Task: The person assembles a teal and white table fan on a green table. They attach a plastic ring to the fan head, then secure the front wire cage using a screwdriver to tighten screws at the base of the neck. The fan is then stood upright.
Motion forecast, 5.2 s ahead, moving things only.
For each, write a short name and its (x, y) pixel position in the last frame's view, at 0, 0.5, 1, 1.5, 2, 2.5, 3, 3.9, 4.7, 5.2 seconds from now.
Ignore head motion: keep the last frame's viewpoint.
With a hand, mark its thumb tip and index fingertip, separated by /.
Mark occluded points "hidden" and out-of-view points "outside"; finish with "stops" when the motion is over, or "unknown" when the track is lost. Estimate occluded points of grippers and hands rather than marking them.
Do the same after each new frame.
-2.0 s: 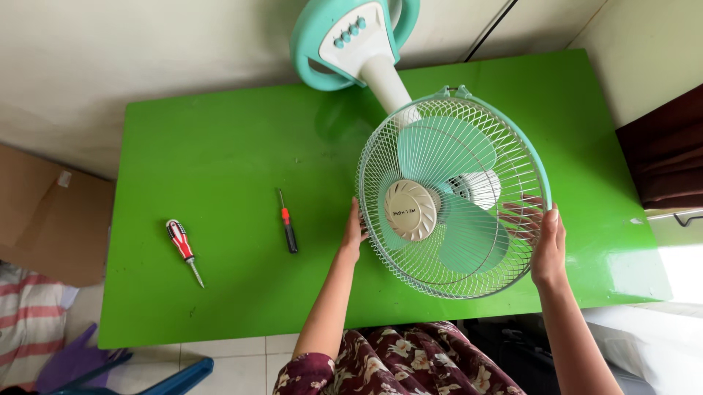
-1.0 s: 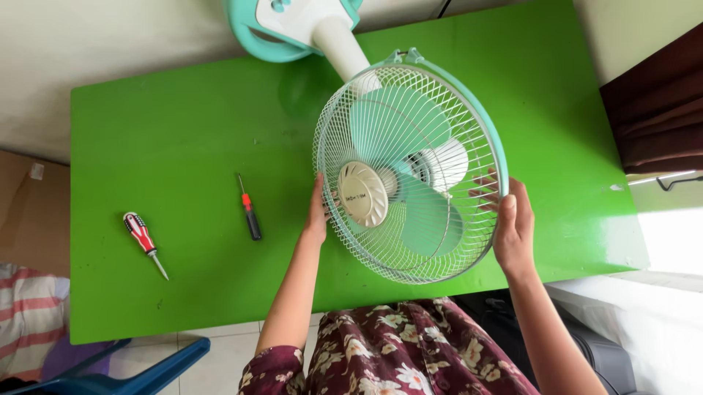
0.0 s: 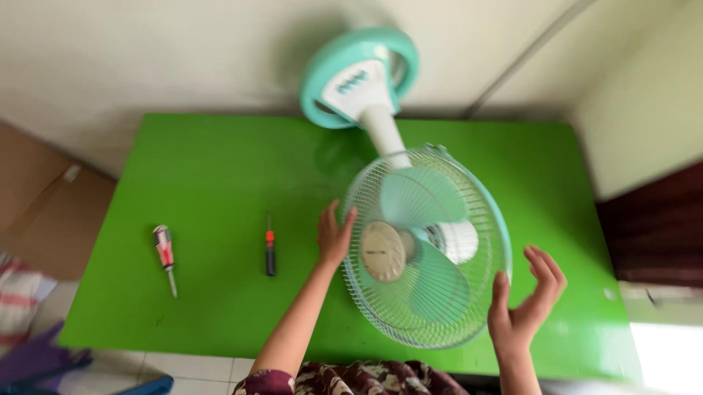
teal and white table fan: (409, 197) (402, 187) stops
screwdriver with dark handle and orange-red collar: (270, 240) (270, 240) (279, 217) (255, 207) (331, 191) (511, 111) (521, 67) (505, 73) (498, 73) (500, 81)
left hand: (353, 212)/(335, 201) (315, 240)/(308, 230) (299, 247)/(299, 241) (298, 225)/(312, 220) (349, 209)/(361, 204) (400, 143)/(405, 141) (399, 151)/(404, 152) stops
right hand: (500, 270)/(527, 251) (334, 256)/(335, 247) (302, 257)/(316, 253) (311, 265)/(321, 241) (381, 238)/(398, 237) (495, 178)/(502, 167) (474, 161)/(475, 153) (464, 170)/(475, 151) (466, 164)/(471, 163) (466, 167)/(479, 173)

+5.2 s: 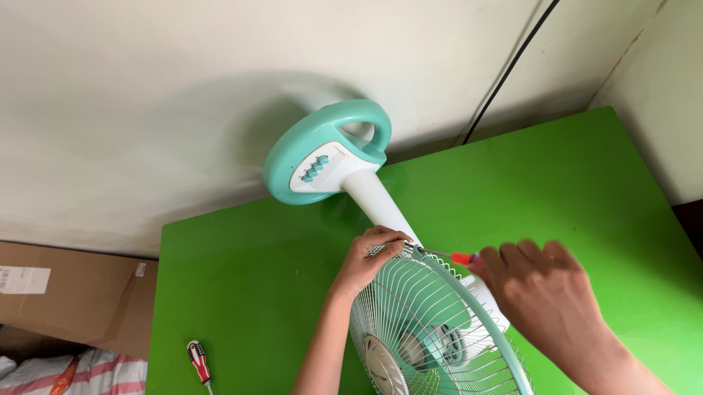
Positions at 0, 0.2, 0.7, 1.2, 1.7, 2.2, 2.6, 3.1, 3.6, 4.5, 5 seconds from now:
teal and white table fan: (412, 280) (408, 281) (410, 279) (408, 279) (410, 280) (409, 283) (406, 283) (407, 282) (409, 287) (400, 297) (395, 308)
screwdriver with dark handle and orange-red collar: (462, 259) (459, 268) (457, 275) (459, 270) (455, 278) (455, 273) (460, 255) (458, 265) (453, 270) (446, 277) (437, 269)
left hand: (403, 249)/(408, 241) (399, 249)/(404, 242) (399, 251)/(404, 244) (398, 255)/(402, 246) (400, 255)/(404, 246) (401, 253)/(406, 246) (399, 250)/(405, 242) (401, 243)/(408, 238) (401, 244)/(408, 237) (396, 255)/(400, 248) (384, 266)/(388, 258)
right hand: (483, 267)/(504, 271) (472, 294)/(489, 273) (467, 311)/(487, 283) (474, 277)/(499, 272) (502, 290)/(491, 278) (478, 291)/(500, 289) (480, 263)/(506, 268) (470, 265)/(487, 268) (476, 274)/(475, 269) (441, 300)/(466, 261) (434, 278)/(465, 272)

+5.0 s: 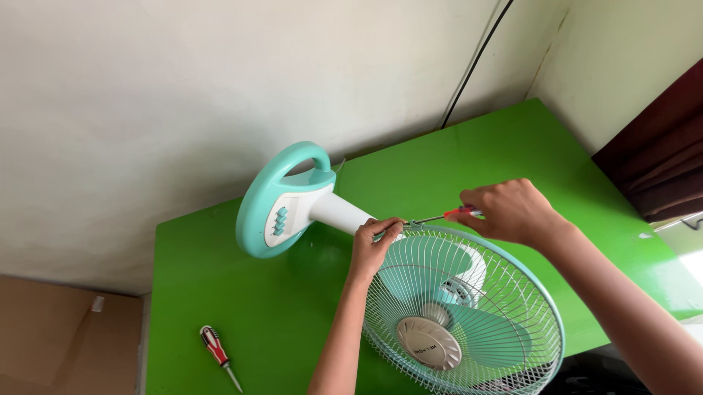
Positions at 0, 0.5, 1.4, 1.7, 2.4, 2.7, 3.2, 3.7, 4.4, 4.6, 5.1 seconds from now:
screwdriver with dark handle and orange-red collar: (453, 214) (456, 215) (464, 218) (461, 210) (497, 218) (577, 270) (599, 324) (609, 332) (593, 313) (581, 316) (569, 371)
left hand: (400, 229)/(401, 222) (400, 231)/(403, 226) (406, 232)/(408, 229) (406, 234)/(408, 229) (355, 266)/(360, 258) (355, 296)/(358, 288) (355, 298)/(357, 286) (354, 294)/(359, 283) (344, 271)/(355, 263) (338, 274)/(348, 265) (360, 328)/(361, 313)
right hand: (452, 219)/(475, 213) (471, 222)/(471, 211) (472, 234)/(483, 208) (475, 215)/(490, 207) (508, 227)/(522, 217) (575, 284)/(573, 284) (585, 330)/(578, 333) (590, 335)/(584, 338) (568, 314)/(571, 321) (558, 322)/(563, 323) (540, 383)/(543, 365)

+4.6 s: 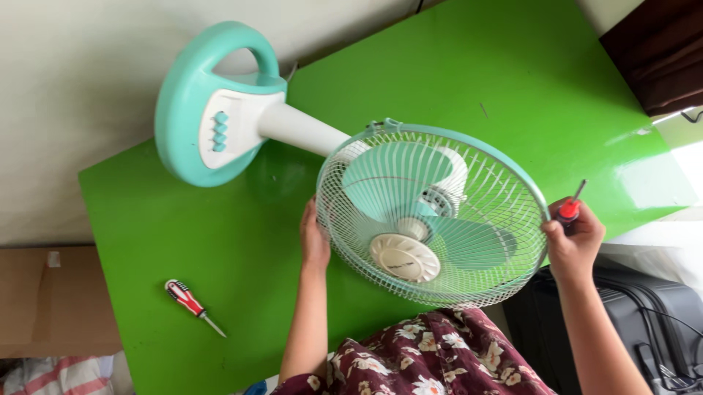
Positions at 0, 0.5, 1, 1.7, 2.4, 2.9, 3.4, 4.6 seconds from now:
teal and white table fan: (384, 176) (386, 169) (387, 164) (380, 169) (364, 181) (369, 177) (377, 170) (388, 168)
screwdriver with dark handle and orange-red collar: (569, 208) (551, 262) (495, 272) (520, 280) (536, 238) (512, 164) (432, 110) (439, 131)
left hand: (312, 205)/(322, 193) (344, 254)/(343, 239) (355, 257)/(348, 235) (319, 226)/(325, 210) (312, 156)/(319, 148) (353, 134)/(357, 123) (364, 139)/(367, 134) (375, 143)/(376, 138)
right hand: (546, 218)/(550, 218) (524, 276)/(526, 260) (472, 295)/(475, 285) (496, 292)/(499, 282) (515, 257)/(518, 246) (515, 184)/(524, 166) (455, 111)/(449, 97) (486, 121)/(473, 116)

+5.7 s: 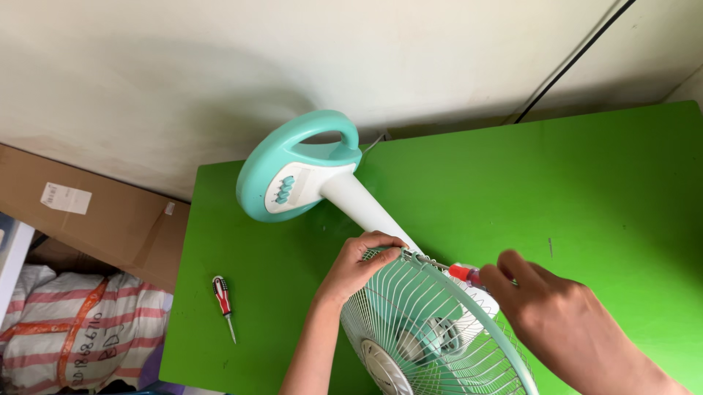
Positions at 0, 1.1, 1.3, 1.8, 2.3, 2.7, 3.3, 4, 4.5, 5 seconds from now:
screwdriver with dark handle and orange-red collar: (460, 272) (460, 265) (458, 262) (443, 256) (416, 244) (433, 249) (449, 261) (442, 269) (440, 261) (445, 265)
left hand: (400, 255)/(404, 248) (395, 250)/(403, 243) (384, 248)/(396, 237) (388, 257)/(398, 243) (386, 260)/(397, 248) (380, 258)/(389, 250) (386, 266)/(392, 257) (383, 268)/(388, 257) (384, 267)/(389, 257) (385, 262)/(391, 252)
right hand: (507, 285)/(498, 273) (494, 277)/(497, 267) (489, 274)/(493, 265) (456, 269)/(469, 254) (422, 250)/(434, 235) (451, 260)/(450, 236) (477, 269)/(479, 250) (466, 292)/(462, 258) (467, 278)/(460, 245) (488, 274)/(470, 255)

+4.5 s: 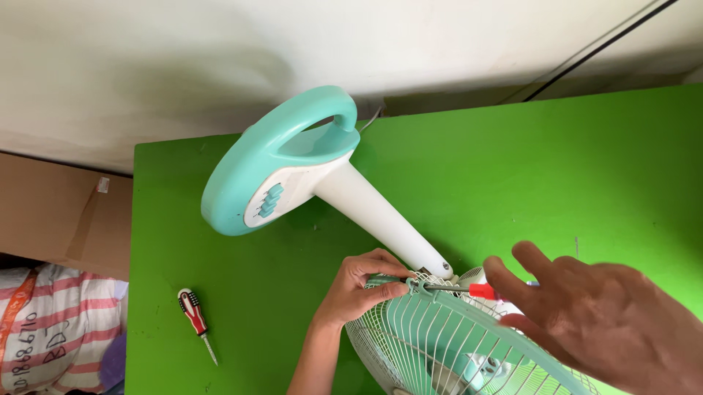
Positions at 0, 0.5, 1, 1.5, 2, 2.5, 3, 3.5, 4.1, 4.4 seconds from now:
teal and white table fan: (426, 309) (426, 309) (426, 301) (423, 296) (426, 292) (426, 304) (427, 302) (422, 302) (401, 276) (382, 262)
screwdriver with dark handle and orange-red collar: (483, 291) (484, 290) (489, 279) (490, 271) (487, 269) (468, 279) (476, 283) (469, 276) (572, 363) outside
left hand: (404, 292)/(407, 277) (406, 287)/(411, 272) (410, 278)/(415, 264) (410, 269)/(414, 256) (410, 268)/(415, 254) (398, 277)/(403, 264) (395, 277)/(399, 266) (391, 272)/(396, 262) (319, 245)/(323, 230) (310, 275)/(314, 254)
right hand: (521, 313)/(509, 272) (542, 304)/(518, 279) (514, 300)/(523, 266) (513, 289)/(544, 277) (511, 292)/(538, 277) (530, 292)/(515, 270) (516, 298)/(540, 295) (519, 292)/(514, 281) outside/(560, 357) (547, 389)/(563, 384)

